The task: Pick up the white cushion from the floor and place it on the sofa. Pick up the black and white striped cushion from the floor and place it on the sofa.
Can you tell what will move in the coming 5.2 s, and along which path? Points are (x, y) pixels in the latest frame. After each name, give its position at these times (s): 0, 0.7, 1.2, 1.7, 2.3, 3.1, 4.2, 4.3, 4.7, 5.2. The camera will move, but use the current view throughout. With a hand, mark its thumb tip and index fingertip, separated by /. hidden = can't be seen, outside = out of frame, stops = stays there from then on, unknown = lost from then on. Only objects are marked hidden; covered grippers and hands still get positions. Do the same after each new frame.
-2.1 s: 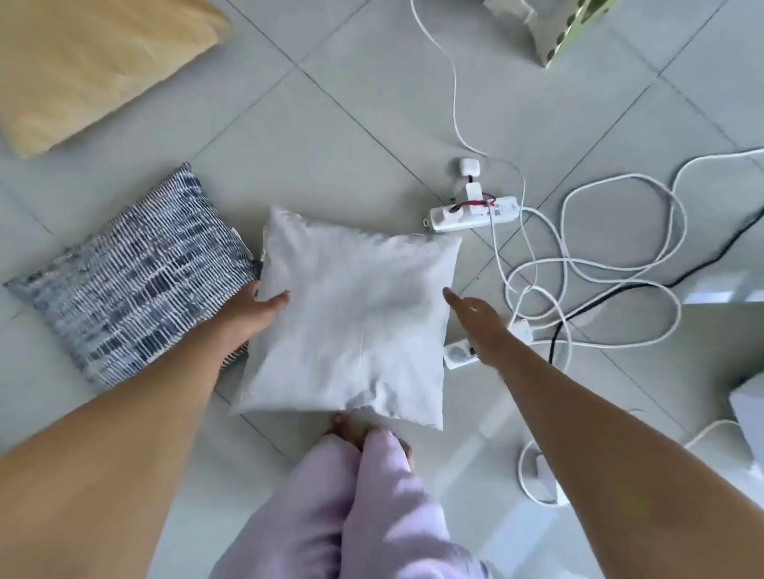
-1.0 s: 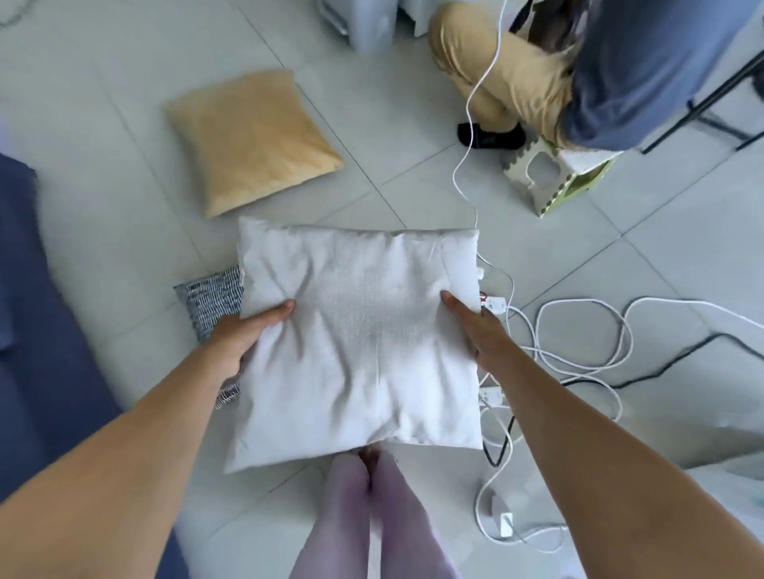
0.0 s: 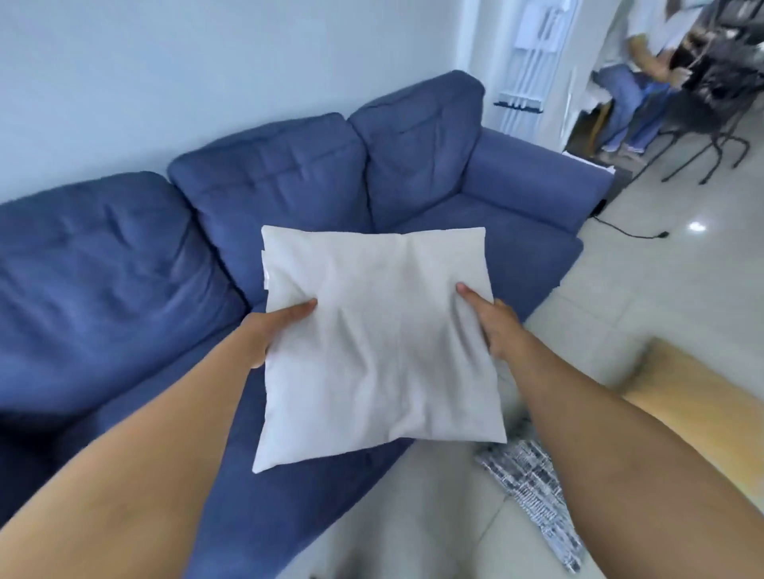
white cushion: (378, 341) (38, 388) (59, 341) (77, 344) (64, 336) (61, 337) (193, 323) stops
left hand: (318, 304)/(303, 316) outside outside outside outside outside (466, 347)/(457, 334) (517, 371)/(505, 356) (587, 388)/(566, 367) (577, 370)/(559, 360)
right hand: (452, 276)/(461, 290) (66, 289)/(110, 296) (73, 264)/(110, 270) (101, 288)/(140, 289) (132, 243)/(131, 253) (99, 278)/(113, 252) (559, 374)/(576, 374) (620, 404)/(636, 403) (707, 449)/(715, 452) (690, 434)/(686, 446)

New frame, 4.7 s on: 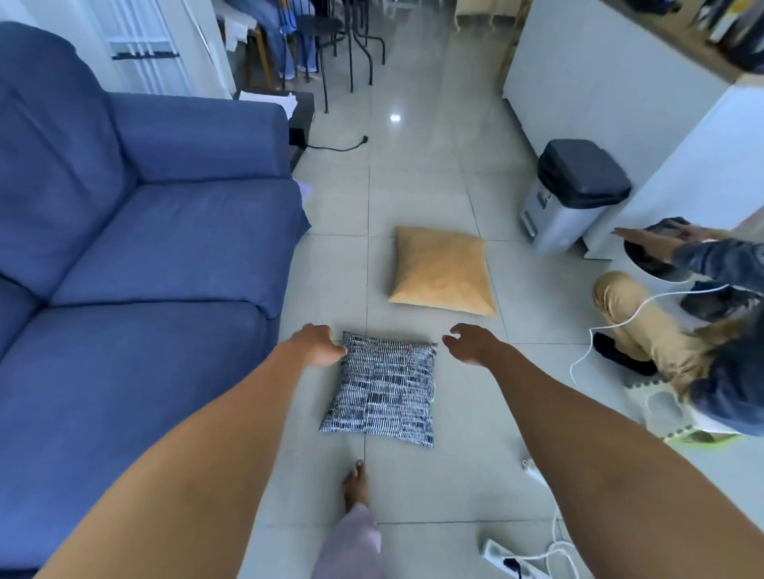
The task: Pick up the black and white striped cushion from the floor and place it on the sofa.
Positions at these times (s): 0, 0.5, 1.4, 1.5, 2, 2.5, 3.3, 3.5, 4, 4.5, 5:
black and white striped cushion: (383, 389) (383, 389) (383, 389) (383, 389) (389, 354) (372, 277) (95, 289) (13, 318) outside outside outside
left hand: (345, 346)/(325, 333) (346, 320)/(332, 316) (362, 353)/(342, 364) (364, 355)/(348, 367) (357, 319)/(334, 332) (317, 242)/(281, 264) outside outside outside outside outside
right hand: (442, 335)/(452, 327) (439, 317)/(443, 324) (418, 362)/(424, 372) (417, 363)/(418, 370) (431, 327)/(430, 331) (419, 228)/(419, 238) (106, 203)/(154, 208) (13, 226)/(62, 232) outside outside outside

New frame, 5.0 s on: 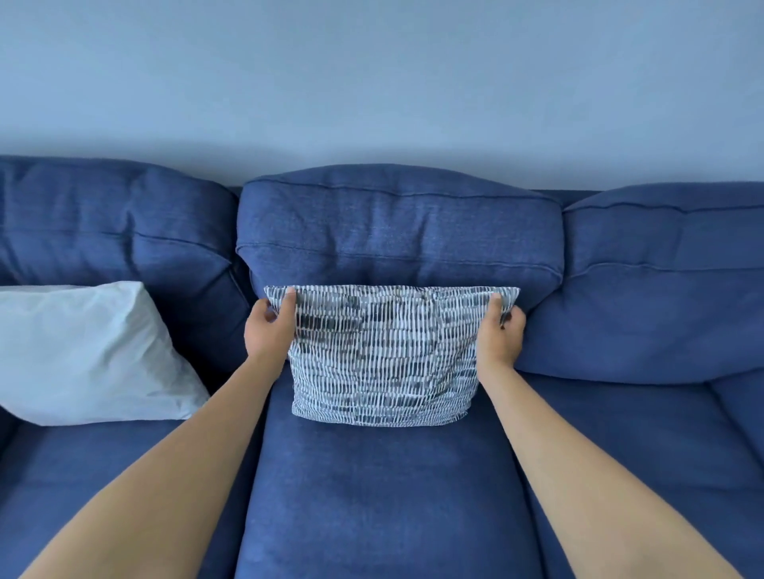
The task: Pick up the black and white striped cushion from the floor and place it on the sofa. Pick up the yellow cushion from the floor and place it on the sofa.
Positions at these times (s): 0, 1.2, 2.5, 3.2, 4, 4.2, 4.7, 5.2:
black and white striped cushion: (386, 353) (368, 348) stops
left hand: (293, 292)/(288, 311) (585, 440)/(555, 397) unknown
right hand: (494, 297)/(503, 302) (763, 576)/outside unknown

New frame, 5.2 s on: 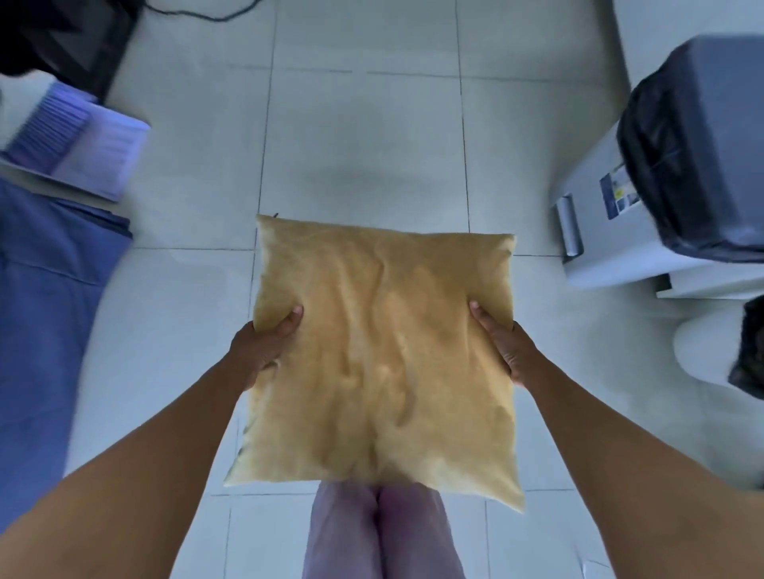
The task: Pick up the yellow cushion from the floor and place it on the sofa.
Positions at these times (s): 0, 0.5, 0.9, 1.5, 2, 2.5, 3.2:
yellow cushion: (384, 361) (330, 374) outside outside outside outside outside
left hand: (302, 305)/(283, 319) (32, 263)/(84, 321) unknown
right hand: (467, 300)/(478, 314) (524, 211)/(524, 257) outside/(188, 96) unknown

